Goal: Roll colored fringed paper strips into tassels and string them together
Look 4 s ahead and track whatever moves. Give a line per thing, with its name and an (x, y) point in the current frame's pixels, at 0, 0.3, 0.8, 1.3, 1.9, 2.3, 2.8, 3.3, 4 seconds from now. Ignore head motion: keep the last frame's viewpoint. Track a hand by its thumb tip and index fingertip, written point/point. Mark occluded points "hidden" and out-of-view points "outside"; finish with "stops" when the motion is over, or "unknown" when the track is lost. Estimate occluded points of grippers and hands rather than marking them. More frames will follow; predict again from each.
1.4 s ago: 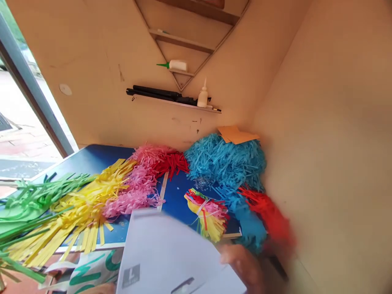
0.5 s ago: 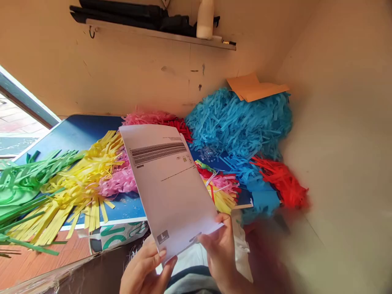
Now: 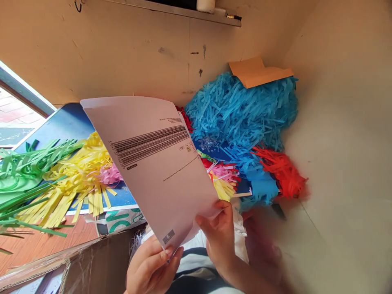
white tassel bunting package: (158, 163) (158, 162) (199, 166) (204, 253) (227, 209) (221, 214) (210, 219) (212, 225) (214, 238)
left hand: (174, 247)/(175, 250) (178, 250)/(179, 259) (177, 228)/(181, 220) (202, 235)/(184, 248) (208, 208)/(209, 201) (198, 207)/(202, 209) (181, 201)/(190, 193) (175, 207)/(178, 197) (198, 217)/(198, 219)
right hand: (198, 217)/(216, 208) (202, 215)/(218, 208) (202, 235)/(196, 220) (218, 234)/(225, 203) (254, 183)/(250, 181) (251, 188)/(246, 186) (234, 195)/(235, 198) (237, 195)/(225, 201) (229, 206)/(220, 217)

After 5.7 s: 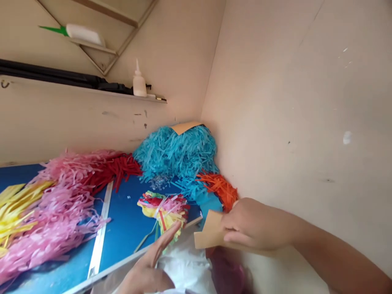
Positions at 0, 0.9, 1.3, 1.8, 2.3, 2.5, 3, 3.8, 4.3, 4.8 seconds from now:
white tassel bunting package: hidden (192, 292) outside outside outside (185, 292) (189, 259) (187, 238) (188, 235) (193, 241)
glossy orange sticker sheet: (213, 231) (191, 258) (192, 257) (194, 256) (193, 253) (194, 256) (191, 220) (188, 211) (189, 211) (195, 214)
right hand: (227, 233)/(235, 239) (193, 240)/(192, 240) (196, 239)/(192, 236) (203, 240)/(199, 230) (204, 230)/(198, 228) (209, 231)/(201, 232) (240, 207)/(235, 207) (179, 253)/(178, 253) (179, 251)/(179, 250) (185, 249)/(200, 242)

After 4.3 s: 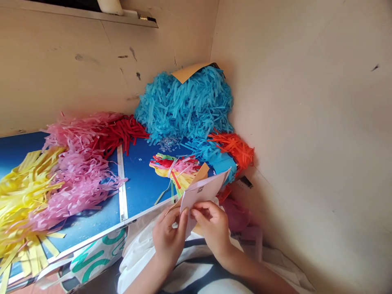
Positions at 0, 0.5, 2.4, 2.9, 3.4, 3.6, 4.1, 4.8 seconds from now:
white tassel bunting package: (201, 196) (206, 200) hidden hidden (149, 174) (134, 168) (103, 171) (147, 158)
glossy orange sticker sheet: (201, 174) (207, 177) (194, 138) (206, 140) (210, 144) stops
multicolored tassel bundle: (175, 170) (175, 170) (175, 170) (175, 170) (175, 170) (175, 170) (172, 170) (175, 188)
right hand: (193, 210)/(193, 208) (199, 206)/(214, 200) (209, 138)/(204, 136) (208, 154)/(203, 143) (174, 183)/(174, 174) (162, 191)/(162, 174) (160, 182)/(156, 163) (186, 199)/(174, 193)

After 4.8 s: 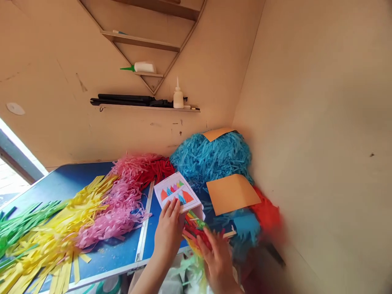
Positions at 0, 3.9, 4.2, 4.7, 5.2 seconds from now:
white tassel bunting package: (178, 196) hidden (171, 223) stops
glossy orange sticker sheet: (233, 194) (233, 191) (233, 190) (263, 211) (223, 237)
right hand: (204, 250)/(195, 237) (252, 202)/(251, 206) (252, 193)/(254, 198) (293, 233)/(290, 229) (262, 278)/(260, 272)

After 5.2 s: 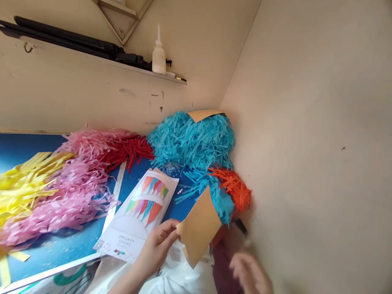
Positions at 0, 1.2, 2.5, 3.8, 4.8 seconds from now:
glossy orange sticker sheet: (200, 226) (195, 248) (196, 250) (187, 258) (187, 263)
left hand: (183, 230)/(184, 237) (171, 235)/(169, 227) (170, 240)/(172, 242) (185, 257)/(189, 258) (178, 255)/(180, 257)
right hand: (232, 259)/(230, 252) (220, 229)/(223, 212) (227, 237)/(224, 235) (191, 249)/(192, 260) (196, 253)/(202, 261)

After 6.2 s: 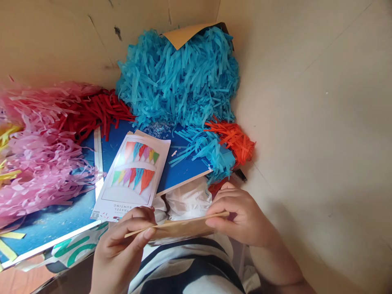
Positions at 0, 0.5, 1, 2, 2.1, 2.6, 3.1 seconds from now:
glossy orange sticker sheet: (181, 229) (180, 231) (188, 232) (187, 237) (186, 238) (184, 226) (207, 190)
left hand: (153, 229)/(154, 232) (154, 229)/(154, 232) (160, 226)/(162, 229) (168, 233)/(171, 234) (164, 232)/(170, 234) (146, 226)/(153, 228) (127, 217)/(130, 193)
right hand: (204, 218)/(208, 223) (203, 218)/(206, 222) (216, 215)/(218, 219) (215, 217)/(217, 225) (214, 217)/(215, 223) (215, 204)/(219, 213) (228, 162)/(231, 165)

